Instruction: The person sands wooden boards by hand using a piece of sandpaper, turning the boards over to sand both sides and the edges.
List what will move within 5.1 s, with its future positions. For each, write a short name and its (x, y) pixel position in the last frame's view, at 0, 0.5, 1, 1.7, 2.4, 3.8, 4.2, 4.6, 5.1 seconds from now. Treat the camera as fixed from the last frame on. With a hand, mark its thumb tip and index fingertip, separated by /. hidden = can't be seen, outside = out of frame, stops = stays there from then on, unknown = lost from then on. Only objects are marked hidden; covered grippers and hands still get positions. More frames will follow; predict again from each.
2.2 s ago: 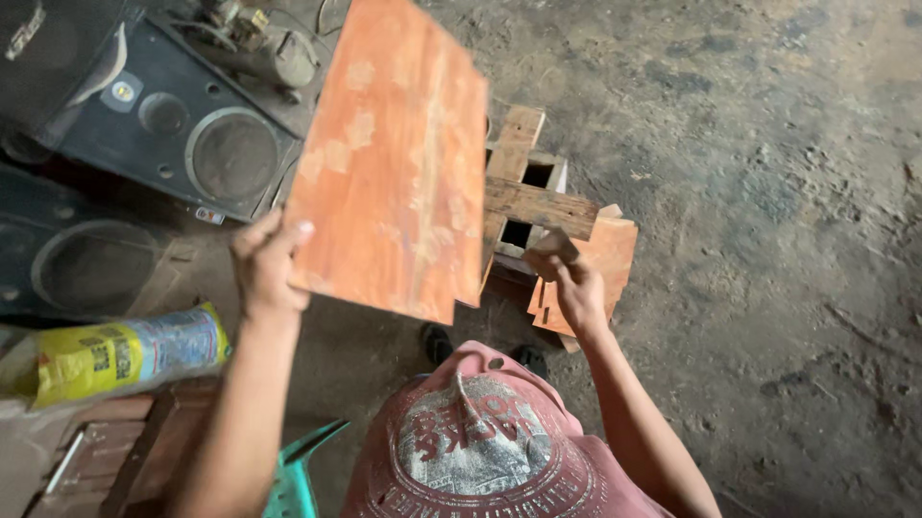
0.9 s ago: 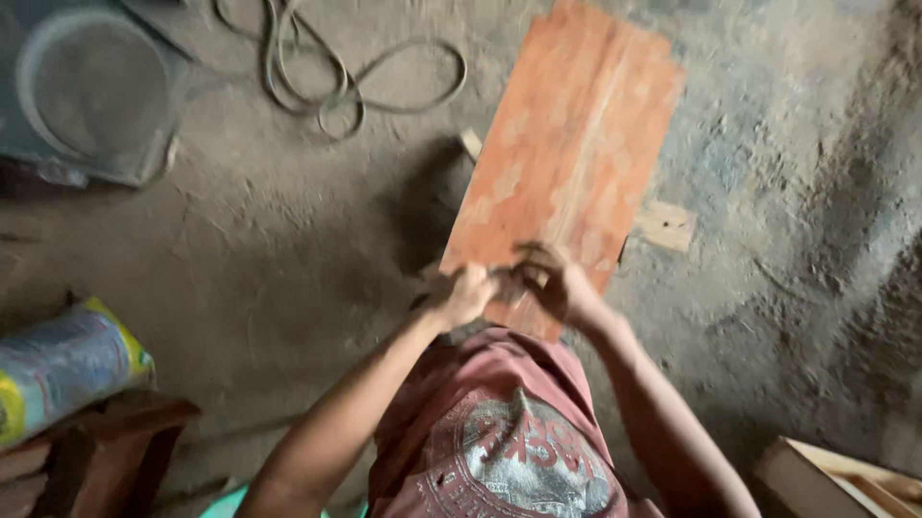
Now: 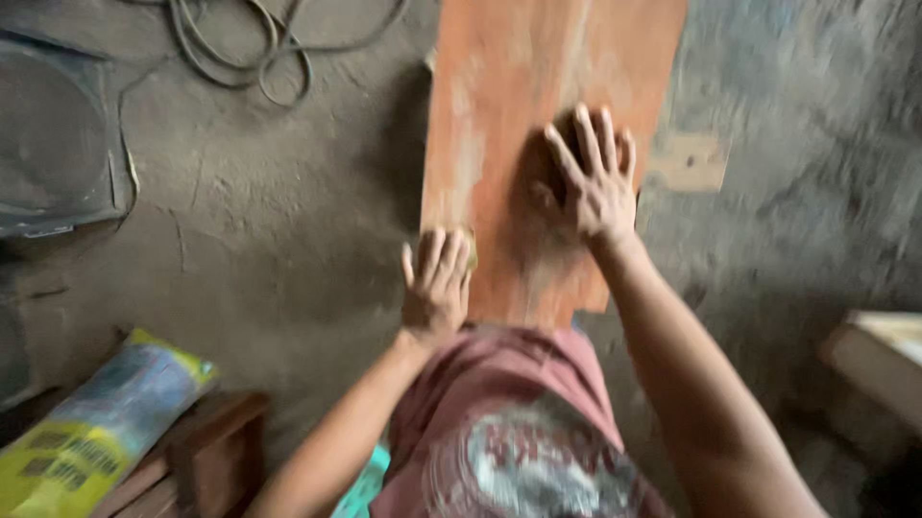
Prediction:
reddish wooden board with notched corners: (545, 129) (554, 105) (558, 85) (546, 112) (538, 134) stops
folded piece of sandpaper: (458, 248) (469, 217) (456, 207) (449, 81) (429, 234) (413, 249) (414, 250) (420, 214) (411, 262)
left hand: (475, 249)/(470, 215) (479, 227)/(473, 191) (467, 222)/(455, 186) (455, 93)/(446, 55) (445, 256)/(443, 226) (431, 250)/(423, 219) (432, 255)/(420, 223) (439, 236)/(439, 207) (421, 260)/(416, 232)

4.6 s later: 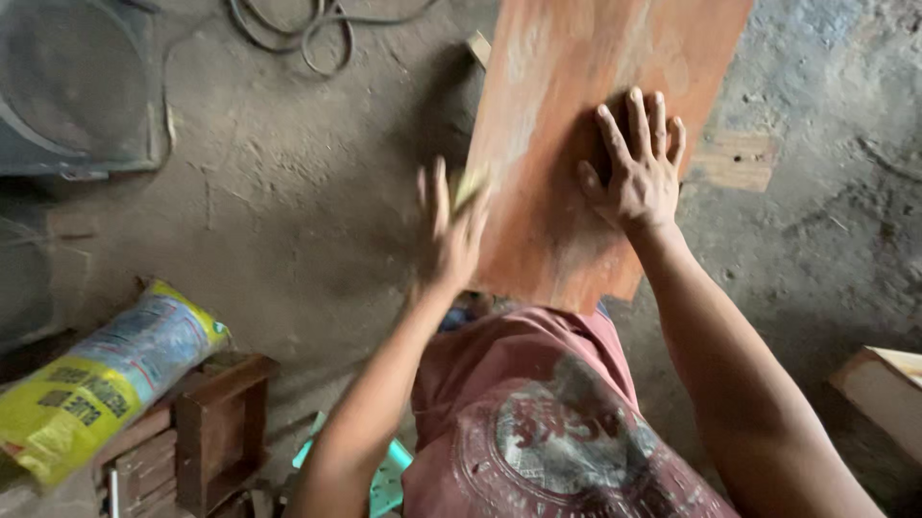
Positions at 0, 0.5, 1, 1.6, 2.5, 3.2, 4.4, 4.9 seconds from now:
reddish wooden board with notched corners: (602, 115) (603, 118) (603, 119) (605, 114) (601, 116) (617, 121) (596, 66) (581, 77)
folded piece of sandpaper: (468, 189) (451, 236) (465, 222) (469, 173) (508, 140) (544, 49) (637, 194) (648, 196)
cross-shaped wooden turntable: (733, 160) (733, 160) (733, 160) (733, 160) (733, 160) (733, 160) (708, 143) (701, 141)
left hand: (484, 213)/(488, 184) (462, 234)/(459, 208) (477, 234)/(472, 202) (478, 198)/(471, 167) (527, 170)/(526, 137) (552, 77)/(558, 33) (605, 253)/(556, 183) (571, 260)/(559, 194)
right hand: (582, 169)/(602, 108) (583, 173)/(603, 110) (586, 169)/(606, 107) (585, 169)/(605, 108) (585, 172)/(606, 112) (597, 158)/(625, 96) (637, 214)/(636, 217) (659, 215)/(670, 203)

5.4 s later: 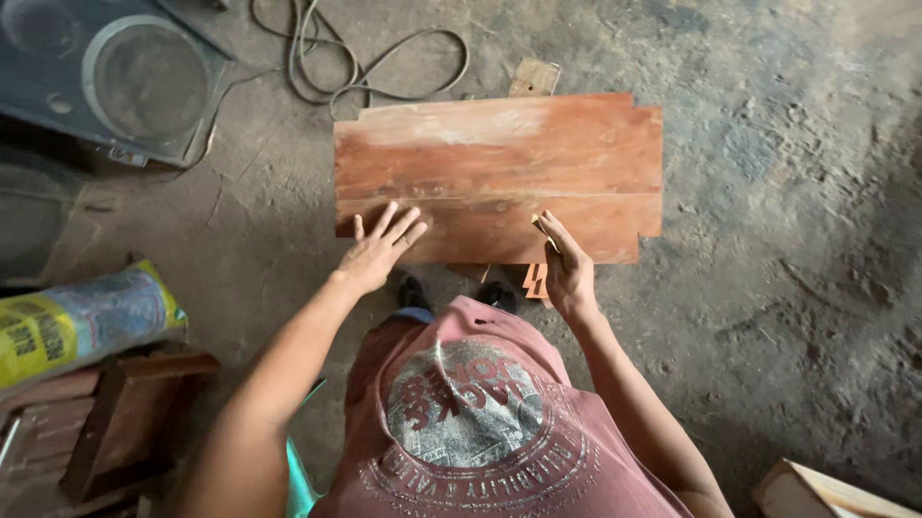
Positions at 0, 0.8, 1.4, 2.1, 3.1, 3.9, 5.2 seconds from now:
reddish wooden board with notched corners: (498, 178) (550, 211) (542, 137) (555, 138) (549, 142) (548, 138) (552, 135)
folded piece of sandpaper: (545, 230) (580, 261) (585, 135) (521, 146) (606, 59) (568, 63) (511, 110)
cross-shaped wooden turntable: (534, 79) (572, 122) (410, 129) (385, 171) stops
left hand: (378, 255)/(424, 226) (442, 227)/(408, 220) (453, 248)/(440, 264) (462, 120)/(437, 130) (463, 126)/(437, 140) stops
right hand: (549, 246)/(538, 222) (562, 264)/(567, 247) (563, 158)/(561, 138) (526, 164)/(529, 135) (580, 72)/(593, 45) (550, 82)/(565, 59) (521, 135)/(516, 99)

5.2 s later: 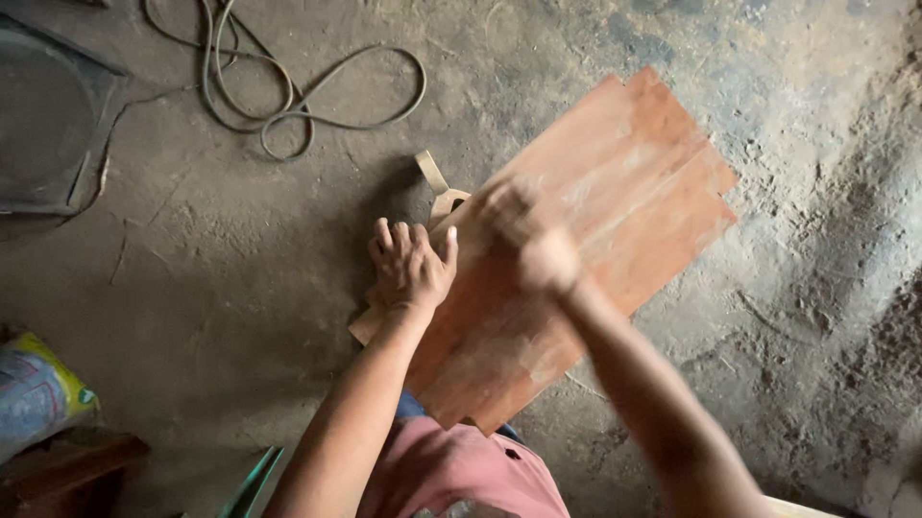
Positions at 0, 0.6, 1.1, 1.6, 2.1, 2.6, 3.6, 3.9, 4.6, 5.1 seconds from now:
folded piece of sandpaper: (504, 204) (501, 213) (618, 129) (526, 197) (507, 209) (585, 141) (509, 193) (573, 163) (645, 119) (560, 194)
right hand: (515, 235)/(510, 191) (504, 241)/(492, 217) (530, 206)/(528, 175) (506, 221)/(506, 198) (522, 221)/(512, 191) (558, 165)/(565, 132) (538, 199)/(535, 176) (595, 158)/(599, 128) (587, 165)/(597, 130) (560, 215)/(566, 183)

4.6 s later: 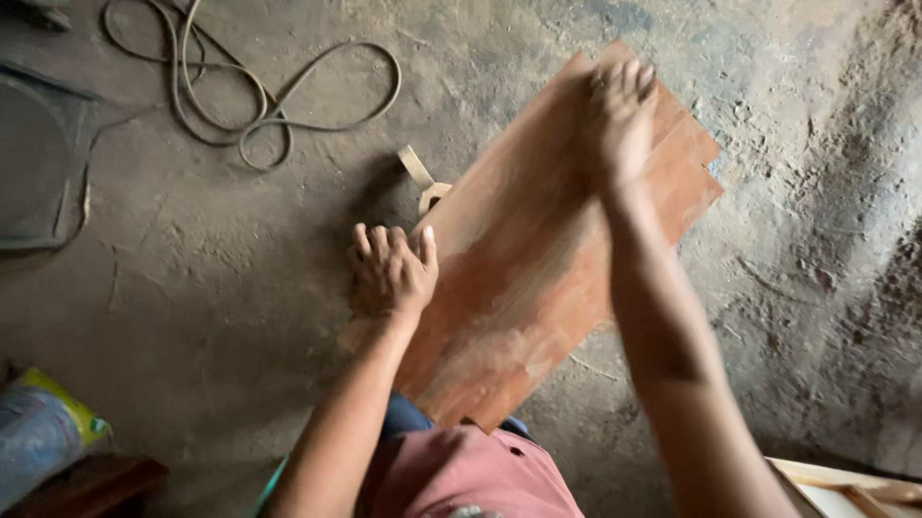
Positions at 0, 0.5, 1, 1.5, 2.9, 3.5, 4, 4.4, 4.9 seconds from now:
folded piece of sandpaper: (619, 82) (540, 174) (595, 166) (526, 209) (608, 134) (541, 193) (611, 123) (595, 130) (514, 179)
right hand: (565, 138)/(570, 101) (544, 195)/(545, 161) (596, 176)/(590, 147) (536, 218)/(545, 188) (541, 227)/(544, 191) (550, 195)/(551, 170) (586, 140)/(606, 110) (578, 157)/(588, 122) (533, 177)/(539, 149)

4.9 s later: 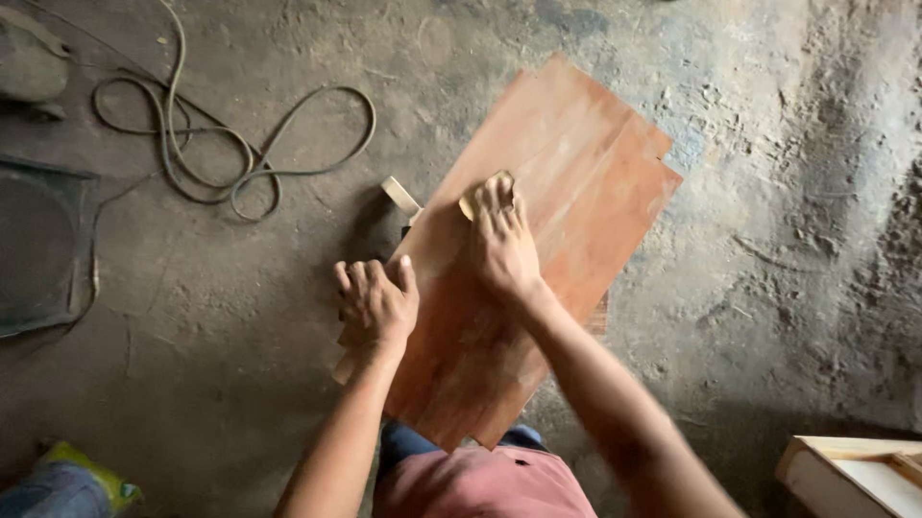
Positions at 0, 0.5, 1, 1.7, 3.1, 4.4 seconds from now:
reddish wooden board with notched corners: (513, 252) (506, 252) (509, 262) (510, 246) (510, 295) (478, 256)
folded piece of sandpaper: (486, 199) (506, 138) (560, 75) (553, 46) (483, 385) (337, 469)
left hand: (404, 258)/(378, 272) (404, 257)/(376, 273) (401, 258)/(375, 271) (400, 251)/(374, 266) (387, 366)/(374, 363) (340, 480)/(348, 459)
right hand: (502, 194)/(503, 167) (506, 171)/(503, 138) (532, 113)/(534, 82) (559, 64)/(566, 39) (480, 412)/(468, 388) (480, 282)/(481, 230)

